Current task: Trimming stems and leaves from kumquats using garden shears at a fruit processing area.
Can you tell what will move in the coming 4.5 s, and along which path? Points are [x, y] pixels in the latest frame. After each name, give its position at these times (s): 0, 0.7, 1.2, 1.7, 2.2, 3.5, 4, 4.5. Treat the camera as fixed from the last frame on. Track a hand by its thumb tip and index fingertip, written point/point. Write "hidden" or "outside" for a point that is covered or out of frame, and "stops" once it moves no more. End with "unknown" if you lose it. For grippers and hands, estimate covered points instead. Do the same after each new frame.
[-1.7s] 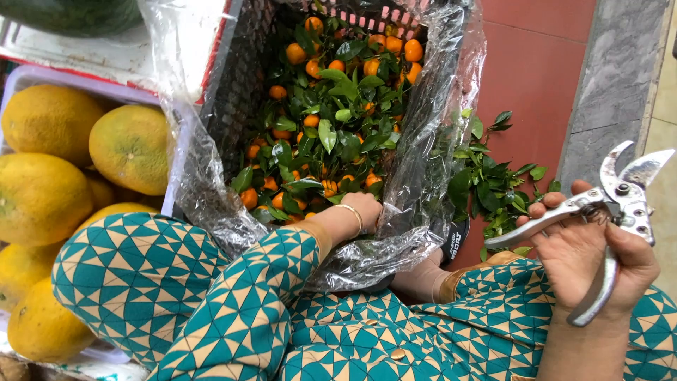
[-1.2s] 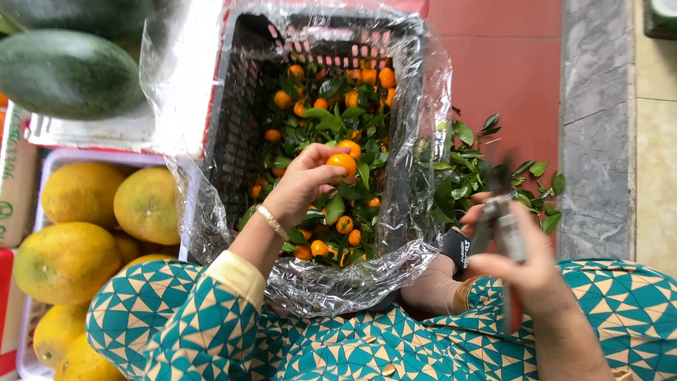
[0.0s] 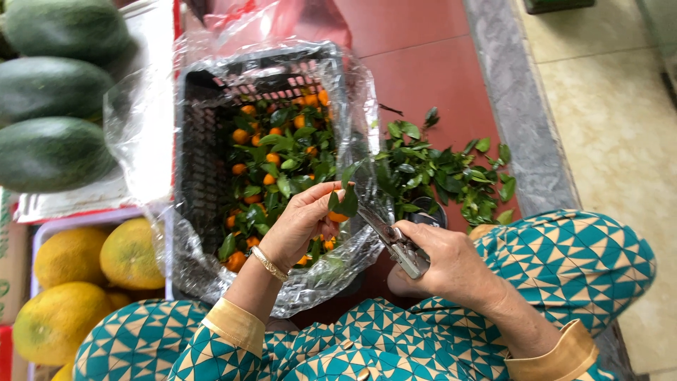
metal garden shears with red grip: [398, 244] [481, 203] [474, 176] [490, 164] [494, 165] [412, 222] hidden hidden
leafy kumquat sprig: [340, 210] [191, 175] hidden hidden hidden hidden hidden hidden
leafy kumquat pair: hidden hidden hidden hidden [307, 206] [264, 227] [19, 312] hidden
left hand: [336, 193]/[345, 185] [160, 173]/[187, 151] outside [319, 237]/[324, 233] [308, 202]/[312, 194] [255, 222]/[280, 204] outside outside
right hand: [397, 275]/[389, 228] [473, 195]/[466, 196] [486, 175]/[456, 171] [507, 179]/[463, 158] [504, 186]/[460, 158] [414, 269]/[388, 214] [442, 149]/[421, 153] [429, 141]/[426, 142]

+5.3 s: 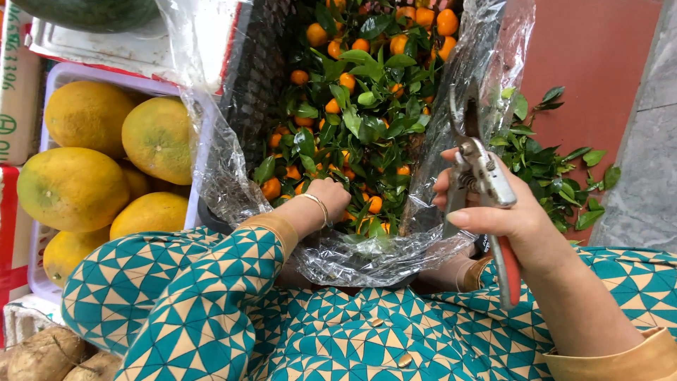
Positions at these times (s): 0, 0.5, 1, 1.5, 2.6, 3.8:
metal garden shears with red grip: [479, 171] [459, 185] [420, 199] [457, 193] [448, 200] [422, 214]
leafy kumquat bunch: hidden [331, 152] [330, 155] hidden hidden [360, 129]
left hand: [338, 209]/[336, 203] [325, 148]/[341, 146] [308, 139]/[331, 127] [308, 185]/[302, 179] [256, 179]/[253, 176] [361, 141]/[372, 117]
right hand: [462, 221]/[447, 156] [442, 234]/[431, 169] [419, 247]/[421, 180] [434, 241]/[442, 161] [425, 248]/[432, 169] [433, 257]/[409, 202]

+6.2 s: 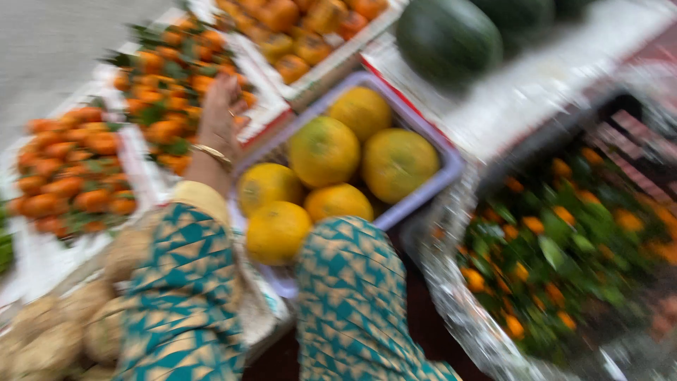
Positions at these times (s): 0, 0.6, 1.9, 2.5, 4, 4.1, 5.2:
single kumquat: hidden hidden [532, 255] [616, 294] outside outside outside
left hand: [227, 76]/[221, 76] [444, 266]/[451, 269] [520, 265]/[537, 243] [608, 299]/[610, 272] outside outside outside

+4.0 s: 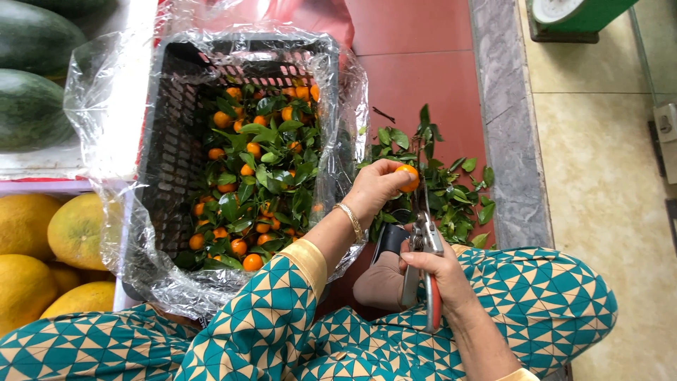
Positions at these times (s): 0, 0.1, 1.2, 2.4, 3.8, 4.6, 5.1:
metal garden shears with red grip: [425, 235] [426, 235] [440, 248] [451, 243] hidden [327, 212] [292, 209]
single kumquat: [407, 178] [404, 176] [425, 180] [412, 176] hidden hidden hidden
left hand: [408, 177]/[409, 172] [401, 171]/[403, 174] [438, 186]/[429, 172] [410, 166]/[404, 174] outside [273, 261]/[271, 261] [242, 260]/[242, 245]
right hand: [411, 256]/[406, 228] [413, 255]/[407, 227] [420, 260]/[423, 240] [432, 264]/[427, 226] unknown

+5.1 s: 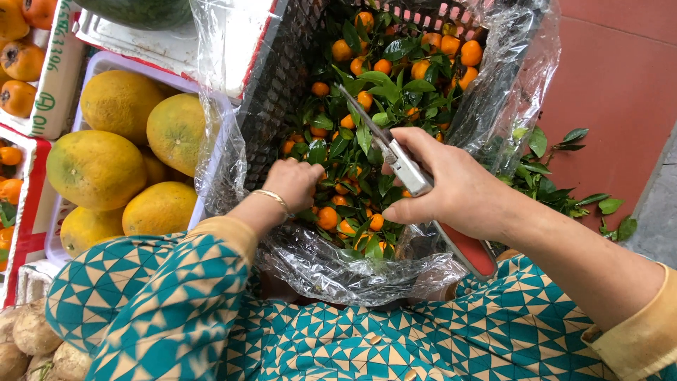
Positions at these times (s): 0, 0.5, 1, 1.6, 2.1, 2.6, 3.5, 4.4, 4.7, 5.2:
metal garden shears with red grip: [405, 167] [416, 171] [423, 183] [537, 258] [563, 292] [539, 197] [480, 213] [518, 251] [492, 206] [449, 135]
orange kumquat: hidden [302, 156] [344, 166] [480, 200] [522, 208] [449, 197] [324, 177] [442, 202] [461, 171] hidden
orange kumquat: hidden hidden hidden [314, 199] [314, 199] [314, 199] [342, 153] [476, 187] [499, 145] [53, 182]
left hand: [305, 191]/[309, 177] [278, 161]/[297, 145] [322, 158]/[348, 161] [469, 174]/[488, 201] [512, 180]/[527, 205] [311, 184]/[313, 183] [330, 161]/[339, 133] [473, 206]/[494, 176] [483, 148]/[498, 135] [4, 167]/[31, 159]
right hand: [395, 215]/[381, 147] [417, 216]/[401, 151] [427, 220]/[401, 155] [517, 292]/[508, 250] [543, 300]/[542, 263] [515, 252]/[507, 171] [464, 258]/[457, 188] [500, 283]/[498, 229] unknown

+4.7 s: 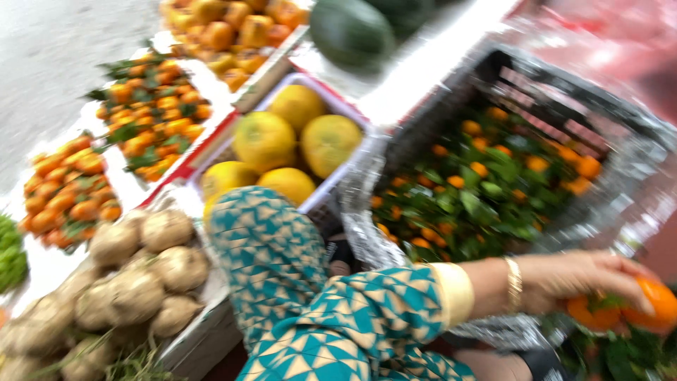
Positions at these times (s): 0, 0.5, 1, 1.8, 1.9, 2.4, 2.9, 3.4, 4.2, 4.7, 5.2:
metal garden shears with red grip: [609, 366] [575, 271] [571, 277] [561, 289] [565, 299] [563, 315] [592, 335] outside outside [638, 372] outside
orange kumquat: [651, 305] [229, 156] hidden hidden hidden hidden hidden hidden hidden hidden hidden
small kumquat: hidden hidden hidden hidden hidden [455, 227] [520, 251] [626, 318] [521, 244] [476, 211] [538, 276]
kumquat with leaves: hidden hidden hidden hidden hidden hidden hidden hidden hidden [505, 198] [571, 278]
left hand: [631, 300]/[648, 295] [212, 133]/[226, 136] [221, 102]/[223, 113] [381, 262]/[377, 261] [385, 260]/[383, 255] [438, 236]/[457, 213] [519, 267]/[525, 238] [631, 340]/[635, 309] [472, 200]/[468, 196] [489, 207]/[503, 188] [564, 296]/[580, 261]

